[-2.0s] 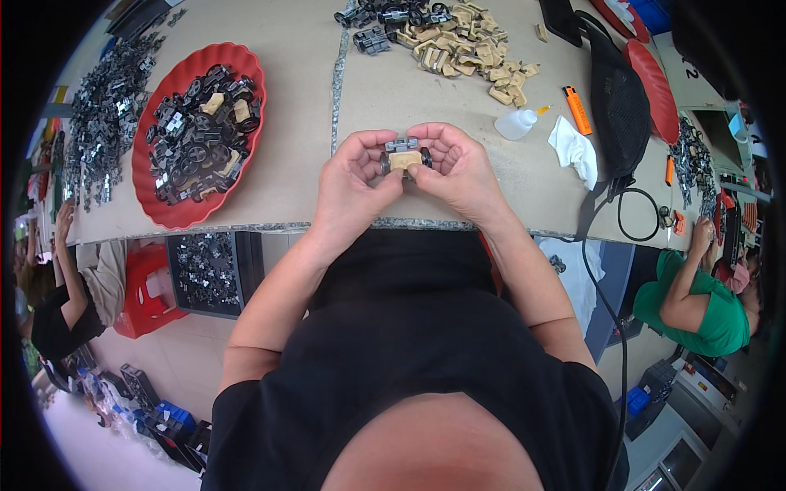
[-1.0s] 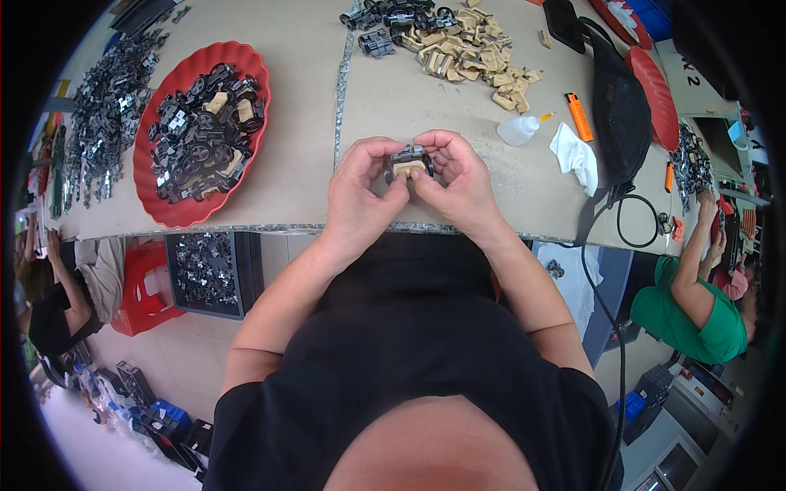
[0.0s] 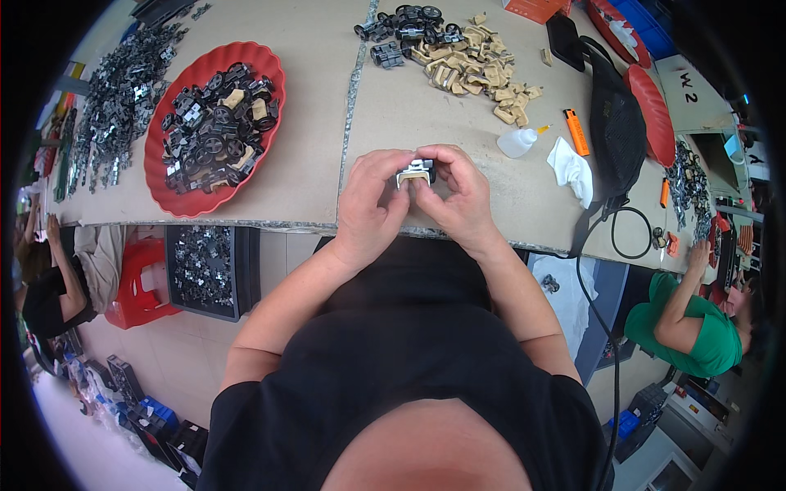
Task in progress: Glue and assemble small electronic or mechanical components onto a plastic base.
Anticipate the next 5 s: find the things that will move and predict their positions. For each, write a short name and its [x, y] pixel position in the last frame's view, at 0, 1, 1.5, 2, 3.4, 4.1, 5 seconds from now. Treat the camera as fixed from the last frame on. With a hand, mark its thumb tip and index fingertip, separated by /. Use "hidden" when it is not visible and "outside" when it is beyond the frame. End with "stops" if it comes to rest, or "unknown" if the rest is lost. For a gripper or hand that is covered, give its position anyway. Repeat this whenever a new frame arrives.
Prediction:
black wheeled toy chassis with tan seat: [415, 172] [406, 158] [413, 162] [390, 149] hidden hidden hidden
glue bottle with yellow nozzle: [517, 141] [517, 141] [517, 141] [517, 141] [512, 140] [517, 140] [482, 154]
tan plastic seat piece: hidden hidden hidden hidden [431, 104] [413, 133] [416, 145]
left hand: [400, 182]/[407, 157] [402, 167]/[393, 141] [410, 173]/[410, 151] [387, 165]/[383, 135] [424, 117]/[417, 97] [422, 140]/[421, 118] [414, 155]/[417, 135]
right hand: [418, 183]/[422, 152] [417, 172]/[420, 137] [418, 176]/[425, 132] [417, 174]/[433, 120] [505, 149]/[521, 133] [527, 142]/[517, 129] [484, 156]/[483, 140]

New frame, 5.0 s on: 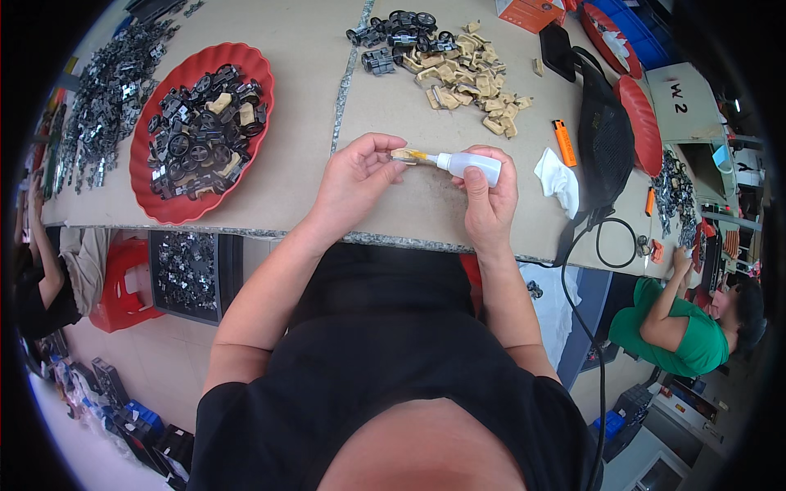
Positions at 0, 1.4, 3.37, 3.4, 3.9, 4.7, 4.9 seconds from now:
glue bottle with yellow nozzle: [470, 166] [468, 172] [518, 161] stops
tan plastic seat piece: [404, 155] [403, 155] [471, 172] [470, 171] [462, 170] [425, 177] [419, 177]
black wheeled toy chassis: [378, 61] [378, 61] [378, 61] [378, 61] [393, 160] [411, 176] [405, 178]
left hand: [402, 165]/[405, 144] [400, 165]/[404, 146] [394, 97]/[385, 73] [379, 77]/[364, 54] [374, 172]/[384, 138] [401, 189]/[406, 152] [400, 187]/[401, 152]
right hand: [472, 168]/[471, 151] [461, 172]/[470, 158] [496, 181]/[459, 164] [495, 179]/[461, 163] [473, 175]/[460, 162] [435, 188]/[426, 164] [425, 194]/[428, 160]

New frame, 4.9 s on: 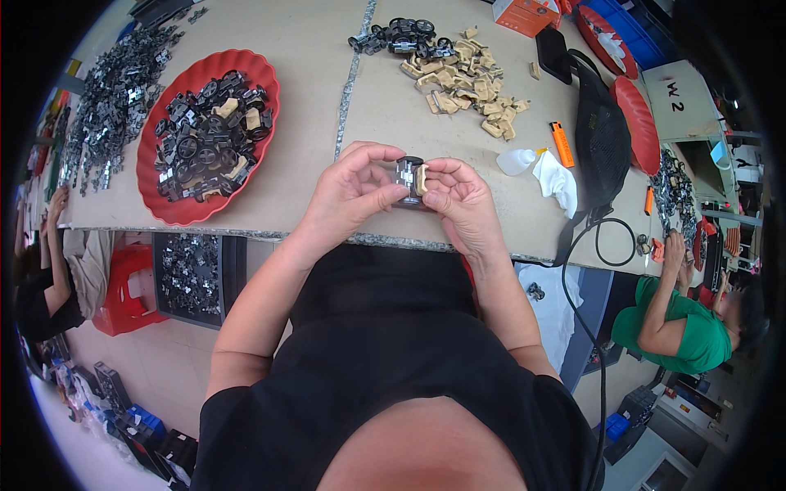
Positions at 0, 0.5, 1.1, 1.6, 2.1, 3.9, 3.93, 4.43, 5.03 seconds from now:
tan plastic seat piece: [420, 179] [414, 178] [409, 180] [408, 182] [409, 183] [417, 187] [416, 188] [407, 180] [396, 179]
left hand: [401, 189]/[402, 156] [399, 190]/[400, 161] [399, 192]/[398, 164] [397, 193]/[397, 164] [394, 193]/[394, 164] [402, 201]/[405, 172] [403, 200]/[404, 172] [398, 195]/[394, 166] [390, 202]/[386, 172]
right hand: [426, 195]/[428, 163] [422, 196]/[420, 164] [420, 189]/[414, 169] [419, 189]/[414, 167] [420, 192]/[419, 169] [427, 200]/[422, 172] [426, 200]/[421, 171] [421, 191]/[417, 163] [401, 214]/[400, 183]

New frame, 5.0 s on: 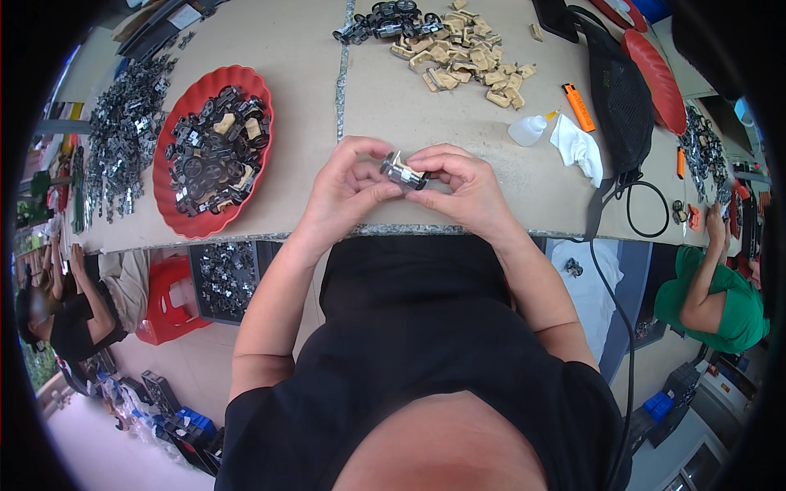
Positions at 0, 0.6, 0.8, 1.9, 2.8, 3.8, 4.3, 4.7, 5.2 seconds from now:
tan plastic seat piece: [403, 164] [406, 181] [407, 184] [406, 184] [410, 156] [412, 169] [415, 167] [416, 168] [412, 148]
black wheeled toy chassis: [404, 174] [403, 188] [405, 190] [404, 190] [401, 156] [410, 159] [414, 157] [415, 158] [408, 137]
left hand: [399, 188]/[390, 159] [393, 196]/[395, 176] [394, 200]/[398, 180] [396, 199]/[395, 180] [397, 162]/[392, 134] [409, 177]/[401, 139] [408, 178]/[404, 146] [403, 178]/[405, 149] [409, 158]/[393, 126]
right hand: [413, 199]/[408, 168] [415, 200]/[413, 179] [417, 203]/[414, 182] [417, 202]/[414, 182] [414, 183]/[418, 167] [416, 176]/[419, 140] [421, 172]/[421, 139] [421, 175]/[423, 138] [418, 161]/[422, 126]

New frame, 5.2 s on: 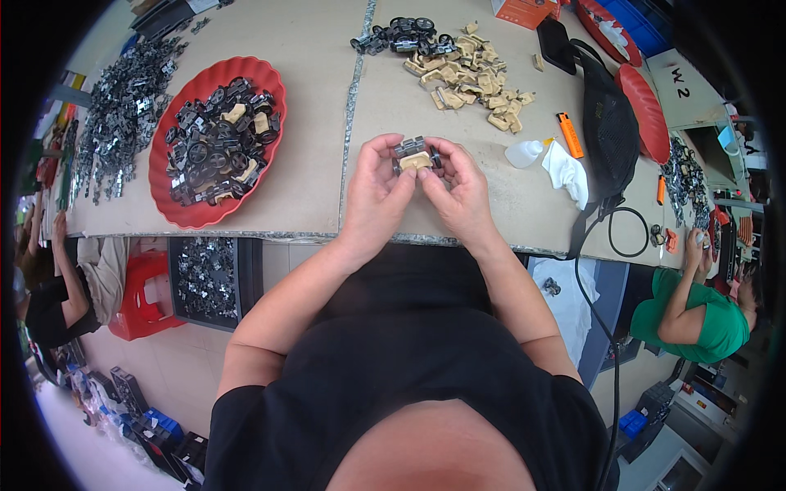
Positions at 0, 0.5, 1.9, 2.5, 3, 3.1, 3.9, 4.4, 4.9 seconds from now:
glue bottle with yellow nozzle: [524, 152] [524, 152] [524, 152] [520, 149] [494, 154] [494, 153] [483, 167] [477, 169] [475, 169]
tan plastic seat piece: [437, 98] [437, 98] hidden [417, 123] [417, 145] [416, 146] [415, 158] stops
left hand: [412, 170]/[400, 138] [413, 169]/[412, 152] [431, 107]/[442, 88] [418, 122]/[424, 109] [419, 157]/[420, 128] [420, 158]/[420, 132] [410, 165]/[416, 146] [411, 164]/[415, 144] unknown
right hand: [419, 174]/[426, 141] [422, 173]/[423, 142] [466, 173]/[477, 154] [517, 151]/[528, 136] [500, 154]/[492, 133] [499, 153]/[494, 137] [474, 168]/[483, 154] [466, 172]/[476, 157] [462, 174]/[475, 158]

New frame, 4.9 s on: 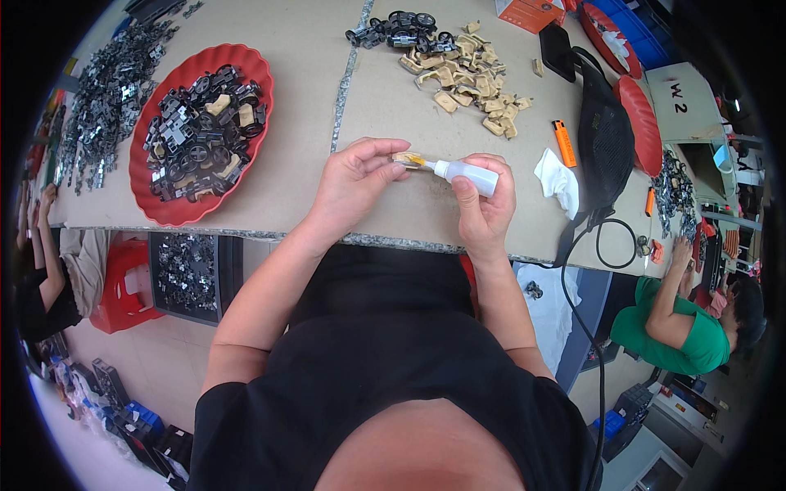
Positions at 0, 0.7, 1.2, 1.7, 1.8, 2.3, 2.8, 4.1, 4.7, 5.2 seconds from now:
glue bottle with yellow nozzle: [468, 176] [467, 180] [468, 179] [467, 181] [469, 180] [474, 175] [469, 176] [517, 158] stops
tan plastic seat piece: [408, 159] [407, 159] [407, 158] [402, 155] [402, 155] [404, 158] hidden [458, 172] [481, 167] [472, 177]
black wheeled toy chassis: [362, 37] [362, 37] [362, 37] [362, 37] [362, 37] [362, 37] [362, 37] [362, 37] [362, 37] [370, 95]
right hand: [454, 179]/[468, 163] [450, 180]/[469, 167] [450, 180]/[470, 169] [449, 181]/[470, 169] [455, 181]/[474, 168] [462, 176]/[473, 163] [455, 177]/[470, 163] [500, 177]/[497, 155] [504, 176]/[468, 157] [493, 187]/[469, 165]

